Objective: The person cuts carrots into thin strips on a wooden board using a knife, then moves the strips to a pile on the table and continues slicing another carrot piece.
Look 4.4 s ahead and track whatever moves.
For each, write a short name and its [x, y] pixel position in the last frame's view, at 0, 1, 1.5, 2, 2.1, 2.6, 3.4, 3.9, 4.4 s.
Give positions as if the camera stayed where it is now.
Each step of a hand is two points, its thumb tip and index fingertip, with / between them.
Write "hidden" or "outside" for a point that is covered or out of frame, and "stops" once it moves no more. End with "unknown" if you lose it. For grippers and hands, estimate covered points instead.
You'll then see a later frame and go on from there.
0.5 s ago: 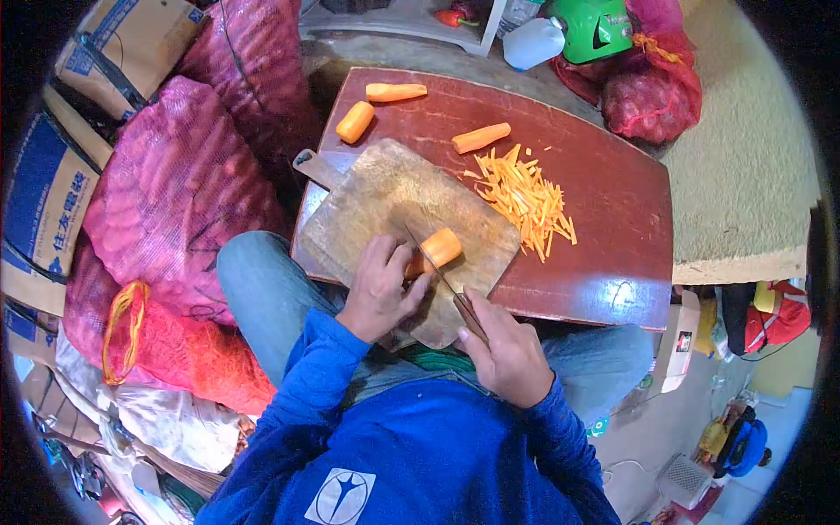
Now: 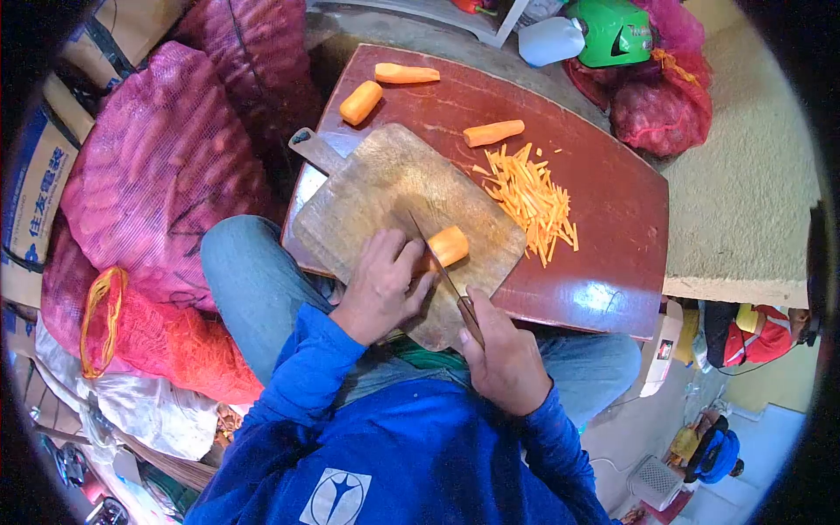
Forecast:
wooden-handled kitchen knife: [449, 277] [457, 270] [457, 259] [527, 218] [532, 228] [535, 231] [563, 234] [486, 267] [475, 261]
short thick carrot chunk: [449, 245] [443, 233] [462, 241] [461, 233] [461, 195] [440, 113] [448, 121] stops
short narrower carrot chunk: [421, 262] [413, 251] [416, 259] hidden hidden hidden [388, 110] stops
long peeled carrot piece: [493, 133] [493, 133] [493, 133] [493, 133] [493, 133] [493, 133] [475, 171] [453, 237] [455, 234]
left hand: [424, 278]/[420, 246] [395, 260]/[420, 205] [431, 278]/[417, 211] [453, 253]/[448, 213] [454, 215]/[451, 177] [432, 130]/[443, 96] [456, 191]/[470, 163] [431, 266]/[435, 235] [433, 262]/[436, 234]
right hand: [465, 338]/[473, 291] [462, 317]/[463, 277] [469, 301]/[471, 260] [534, 264]/[535, 231] [541, 270]/[544, 233] [538, 279]/[542, 237] [560, 273]/[567, 236] [493, 316]/[498, 275] [483, 309]/[489, 274]

